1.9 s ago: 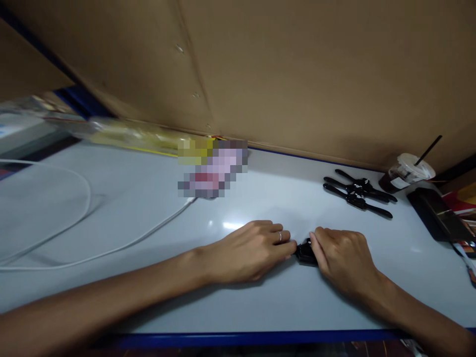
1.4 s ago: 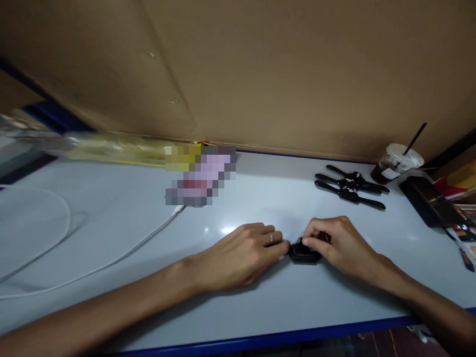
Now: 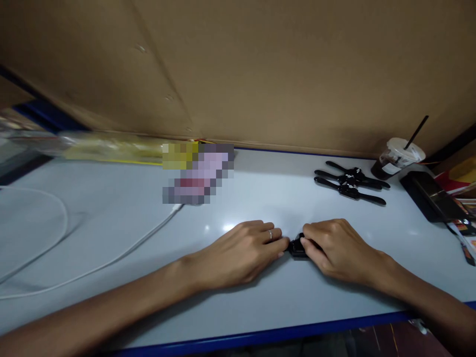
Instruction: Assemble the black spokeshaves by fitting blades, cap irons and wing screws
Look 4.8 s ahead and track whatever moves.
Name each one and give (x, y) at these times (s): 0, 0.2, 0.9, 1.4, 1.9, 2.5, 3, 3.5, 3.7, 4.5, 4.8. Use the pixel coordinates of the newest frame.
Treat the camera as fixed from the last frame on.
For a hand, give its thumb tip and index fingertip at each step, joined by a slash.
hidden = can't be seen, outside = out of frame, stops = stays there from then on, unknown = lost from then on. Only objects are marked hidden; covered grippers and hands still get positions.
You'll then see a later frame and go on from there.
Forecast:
right hand: (305, 240)/(312, 253) (301, 241)/(313, 254) (304, 234)/(309, 246) (303, 237)/(312, 248) (305, 233)/(320, 249) (303, 236)/(315, 252) (305, 230)/(323, 246) (303, 226)/(310, 242) (304, 229)/(325, 251) (302, 235)/(304, 245) (301, 248)/(303, 255)

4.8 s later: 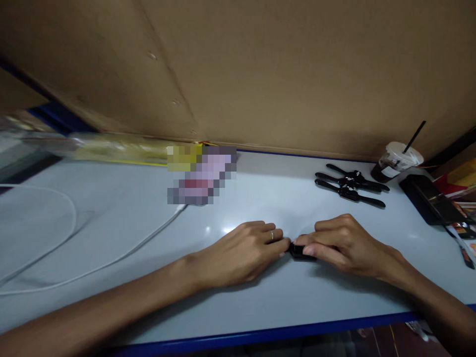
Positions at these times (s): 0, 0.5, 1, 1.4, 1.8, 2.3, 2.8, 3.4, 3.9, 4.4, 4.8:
left hand: (277, 248)/(278, 255) (277, 248)/(281, 253) (279, 248)/(286, 250) (276, 248)/(299, 231) (277, 248)/(295, 234) (274, 248)/(293, 234) (274, 247)/(293, 237) stops
right hand: (302, 248)/(304, 256) (307, 230)/(309, 245) (311, 232)/(328, 243) (323, 245)/(311, 246) (326, 243)/(318, 247) (327, 239)/(320, 248) (325, 240)/(312, 242) (314, 239)/(300, 244) (300, 237)/(307, 242) (300, 233)/(304, 241) (301, 234)/(303, 241)

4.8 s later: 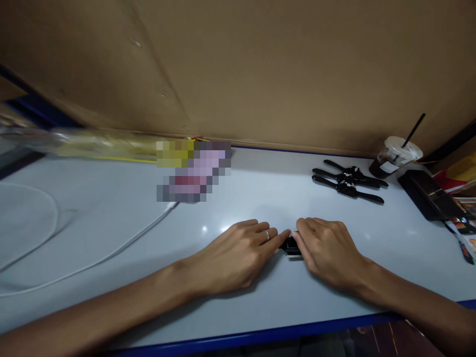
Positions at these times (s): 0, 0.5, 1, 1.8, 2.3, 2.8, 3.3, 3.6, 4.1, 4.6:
black spokeshave: (294, 246) (318, 207) (323, 197) stops
black spokeshave: (353, 173) (353, 173) (352, 174) (357, 169) (362, 165) (314, 201) (296, 241) (294, 245) (276, 249) (278, 247)
left hand: (268, 247)/(288, 236) (275, 227)/(290, 203) (279, 237)/(298, 216) (264, 232)/(261, 251) (266, 236)/(261, 254) (267, 238)/(261, 255) (281, 243)/(285, 225) (284, 252)/(289, 231) (288, 259)/(288, 233) (287, 258)/(288, 233)
right hand: (298, 231)/(300, 239) (347, 181)/(348, 182) (377, 187)/(372, 182) unknown

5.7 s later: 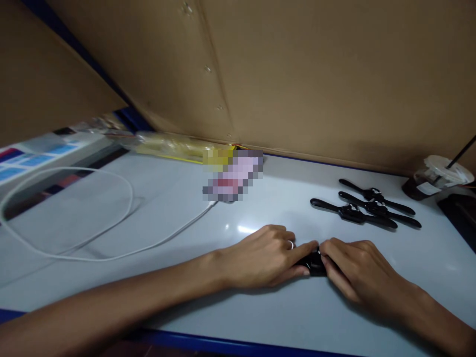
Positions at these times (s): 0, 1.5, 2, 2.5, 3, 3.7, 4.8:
left hand: (310, 269)/(314, 245) (310, 270)/(314, 245) (310, 269)/(315, 246) (309, 270)/(314, 246) (309, 270)/(314, 246) (311, 270)/(313, 248) (307, 271)/(300, 253)
right hand: (329, 258)/(326, 266) (343, 254)/(333, 266) (338, 265)/(329, 273) (341, 257)/(333, 268) (335, 266)/(329, 276) (323, 257)/(317, 259) (319, 251)/(331, 260)

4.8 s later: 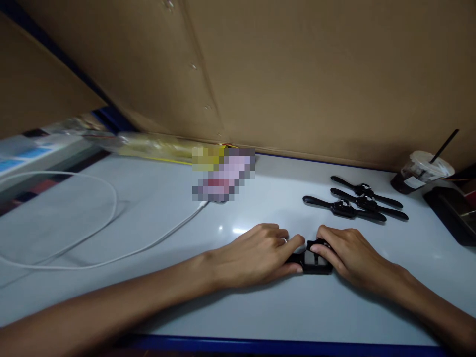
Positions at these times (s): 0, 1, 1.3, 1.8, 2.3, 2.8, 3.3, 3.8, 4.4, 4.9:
black spokeshave: (316, 262) (316, 262) (317, 258) (317, 258) (310, 243) (302, 216) (295, 202) stops
black spokeshave: (364, 190) (364, 190) (364, 190) (364, 191) (371, 191) (378, 180) (325, 250) (317, 260) (311, 256) (313, 252)
steel blade with black cap iron: (315, 252) (317, 245) (324, 231) (323, 214) stops
left hand: (300, 267)/(294, 250) (301, 265)/(293, 251) (300, 264)/(296, 250) (299, 263)/(296, 249) (297, 247)/(283, 239) (286, 220)/(275, 217) (281, 207)/(275, 207) (300, 246)/(297, 237) (302, 267)/(311, 245) (301, 263)/(307, 244)
right hand: (312, 247)/(324, 255) (312, 248)/(322, 251) (326, 221)/(330, 231) (386, 201)/(379, 194) (381, 202)/(383, 202) (383, 193)/(386, 191) (357, 249)/(355, 247) (333, 255)/(339, 255) (329, 251)/(312, 263) (336, 251)/(314, 258)

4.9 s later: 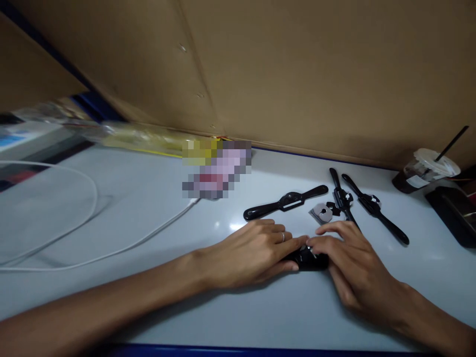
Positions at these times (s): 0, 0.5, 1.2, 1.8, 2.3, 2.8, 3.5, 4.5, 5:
black spokeshave: (312, 257) (313, 257) (307, 259) (307, 256) (309, 258) (313, 257) (294, 208) (286, 195) (288, 195)
black spokeshave: (370, 204) (370, 204) (370, 204) (370, 204) (370, 204) (370, 204) (370, 205) (314, 300) (319, 277)
steel blade with black cap iron: hidden hidden hidden (308, 254) (312, 251) (326, 224) (329, 227) stops
silver wing screw: (311, 250) (312, 251) (309, 251) (306, 251) (324, 267) (342, 283) (342, 283) hidden hidden
left hand: (298, 264)/(305, 244) (299, 265)/(306, 243) (298, 265)/(305, 242) (297, 263)/(305, 239) (300, 262)/(297, 245) (296, 264)/(282, 258) (285, 216)/(269, 214) (270, 193)/(266, 198) (289, 234)/(284, 238)
right hand: (336, 253)/(312, 261) (337, 255)/(310, 259) (330, 256)/(306, 257) (329, 252)/(307, 246) (309, 252)/(307, 246) (329, 217)/(331, 226) (387, 224)/(385, 220) (353, 316)/(371, 308) (349, 286)/(351, 286)

